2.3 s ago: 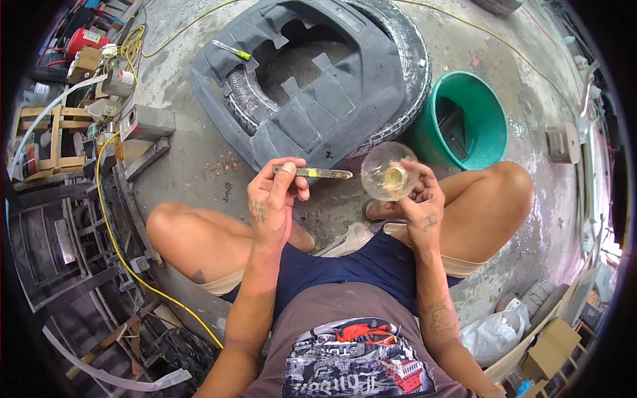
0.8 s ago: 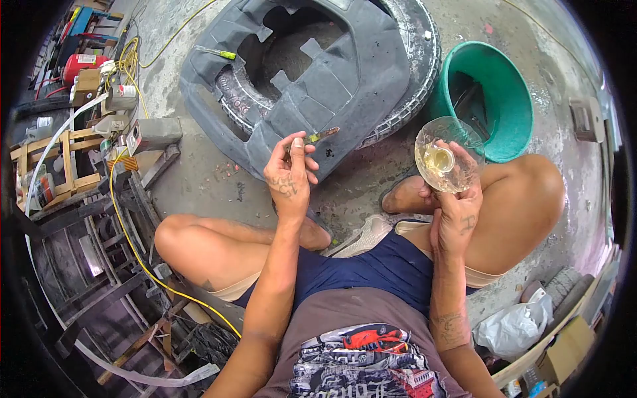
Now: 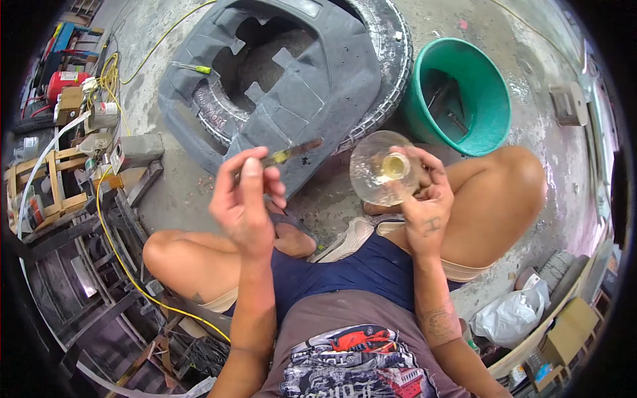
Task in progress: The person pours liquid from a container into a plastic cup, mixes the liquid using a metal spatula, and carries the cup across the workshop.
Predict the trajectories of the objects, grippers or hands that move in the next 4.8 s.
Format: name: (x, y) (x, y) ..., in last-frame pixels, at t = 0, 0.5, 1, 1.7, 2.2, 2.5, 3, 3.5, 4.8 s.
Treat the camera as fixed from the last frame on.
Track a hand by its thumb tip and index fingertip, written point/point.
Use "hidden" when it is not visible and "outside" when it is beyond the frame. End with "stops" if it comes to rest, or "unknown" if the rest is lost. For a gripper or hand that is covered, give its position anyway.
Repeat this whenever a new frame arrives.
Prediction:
thin metal spatula: (282, 156) (334, 189) (322, 186) (283, 145) (285, 143) (287, 145) (287, 145) (274, 143) (214, 147)
clear plastic cup: (385, 168) (356, 187) (356, 179) (414, 152) stops
left hand: (256, 162)/(262, 150) (333, 188)/(337, 178) (299, 187)/(304, 174) (264, 145)/(273, 140) (268, 145)/(276, 140) (271, 147)/(278, 141) (269, 147)/(277, 141) (250, 149)/(261, 141) (193, 157)/(201, 148)
right hand: (390, 181)/(408, 149) (372, 194)/(384, 161) (373, 192)/(383, 160) (411, 172)/(426, 145) (409, 176)/(427, 144) (407, 176)/(426, 143) stops

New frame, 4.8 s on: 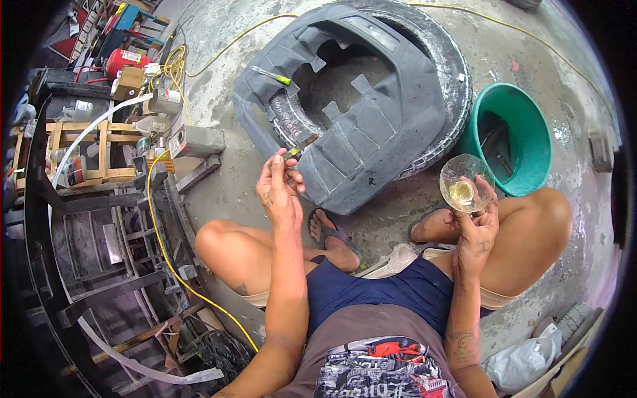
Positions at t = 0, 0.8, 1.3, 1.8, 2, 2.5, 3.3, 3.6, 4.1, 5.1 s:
thin metal spatula: (296, 152) (299, 164) (301, 171) (301, 171) (304, 175) (316, 185) (333, 188) (319, 187) (309, 185) (228, 188)
clear plastic cup: (467, 184) (467, 185) (467, 183) (467, 184) (467, 184) (467, 183) (468, 182) (468, 182) (466, 182) (421, 183)
right hand: (459, 204)/(477, 179) (460, 204)/(476, 179) (457, 203)/(475, 179) (457, 204)/(474, 180) (458, 202)/(474, 178) (456, 203)/(473, 180) (456, 202)/(472, 180) (455, 202)/(472, 180) (454, 201)/(471, 180) (420, 203)/(435, 169)

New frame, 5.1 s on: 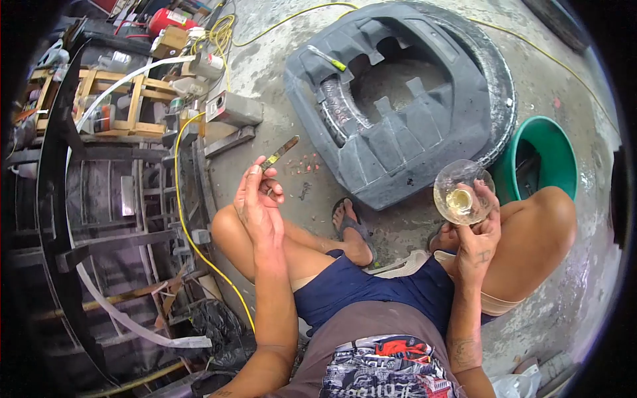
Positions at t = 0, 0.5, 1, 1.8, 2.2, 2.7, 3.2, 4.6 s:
thin metal spatula: (274, 158) (262, 112) (286, 98) (305, 111) (306, 114) (306, 113) (308, 112) (313, 116)
clear plastic cup: (464, 193) (532, 150) (534, 51) (521, 74) stops
left hand: (253, 169)/(261, 159) (241, 115)/(251, 110) (276, 92)/(283, 95) (300, 105)/(299, 109) (302, 109)/(300, 113) (302, 107)/(299, 111) (305, 110)/(300, 111) (309, 115)/(307, 114)
right hand: (460, 212)/(478, 182) (513, 170)/(526, 140) (530, 72)/(534, 69) (526, 95)/(525, 93) (529, 103)/(526, 98) (525, 102)/(522, 96) (526, 105)/(524, 98) (523, 95)/(529, 98)

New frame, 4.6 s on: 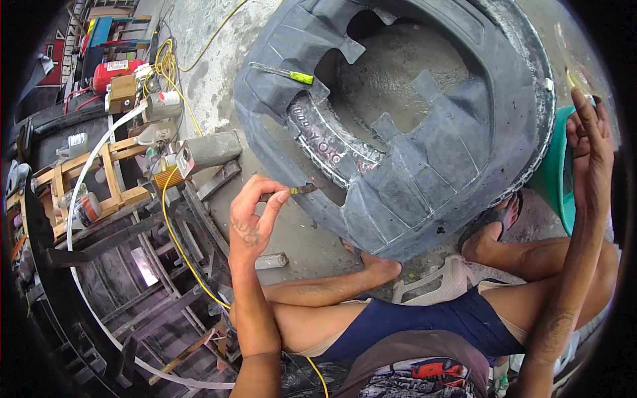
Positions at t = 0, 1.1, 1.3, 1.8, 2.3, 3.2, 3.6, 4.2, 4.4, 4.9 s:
thin metal spatula: (292, 192) (293, 195) (292, 192) (296, 197) (285, 195) (278, 194) (287, 194) (288, 191) (288, 190) (293, 195)
left hand: (284, 192)/(281, 191) (290, 203)/(285, 193) (288, 201)/(283, 192) (293, 204)/(289, 196) (279, 204)/(275, 194) (273, 203)/(269, 193) (283, 201)/(280, 192) (285, 199)/(282, 190) (283, 199)/(281, 189) (289, 203)/(286, 194)

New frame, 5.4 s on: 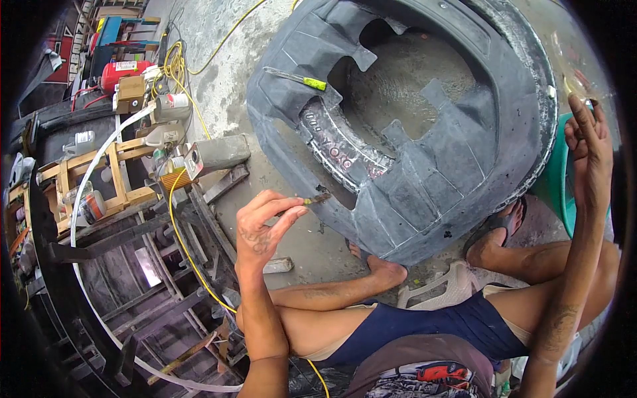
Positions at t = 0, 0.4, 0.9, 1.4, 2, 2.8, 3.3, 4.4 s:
thin metal spatula: (305, 202) (299, 202) (289, 198) (279, 200) (270, 193) (274, 315) hidden (386, 353)
clear plastic cup: (574, 71) (575, 71) (573, 68) (575, 69) (574, 70) (528, 156) (445, 260) (439, 256)
left hand: (303, 211)/(300, 201) (291, 209)/(289, 199) (281, 205)/(280, 196) (271, 205)/(271, 198) (260, 205)/(257, 191) (237, 324)/(241, 300) (388, 348)/(387, 364) (366, 348)/(370, 355)
right hand: (582, 110)/(578, 92) (582, 109)/(579, 93) (582, 107)/(580, 93) (582, 107)/(581, 92) (578, 104)/(579, 87) (532, 193)/(533, 115) (454, 274)/(466, 199) (454, 264)/(464, 197)

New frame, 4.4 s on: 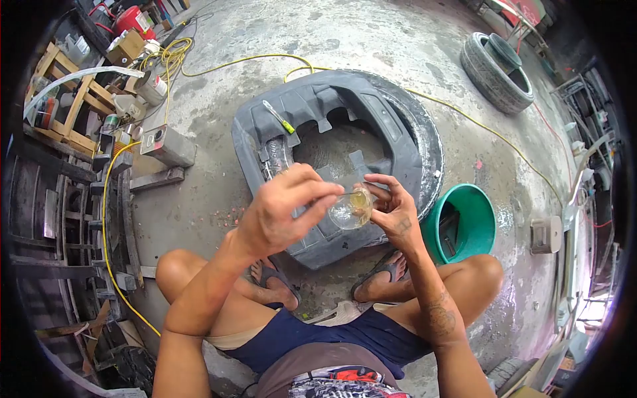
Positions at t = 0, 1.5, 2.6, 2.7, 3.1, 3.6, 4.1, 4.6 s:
thin metal spatula: (343, 193) hidden hidden hidden hidden (340, 220) (320, 236) (316, 232)
clear plastic cup: (351, 207) (363, 220) (372, 212) (370, 215) (370, 218) (365, 216) (337, 233) (333, 240)
left hand: (329, 202)/(337, 191) (337, 234)/(344, 225) (337, 231)/(348, 217) (340, 233)/(350, 220) (339, 231)/(347, 220) (328, 226)/(333, 217) (309, 226)/(316, 223) (308, 225)/(313, 222)
right hand: (360, 208)/(366, 178) (368, 216)/(381, 182) (378, 212)/(397, 176) (378, 213)/(395, 177) (381, 214)/(398, 179) (362, 225)/(374, 182) (336, 244)/(339, 206) (335, 250)/(335, 210)

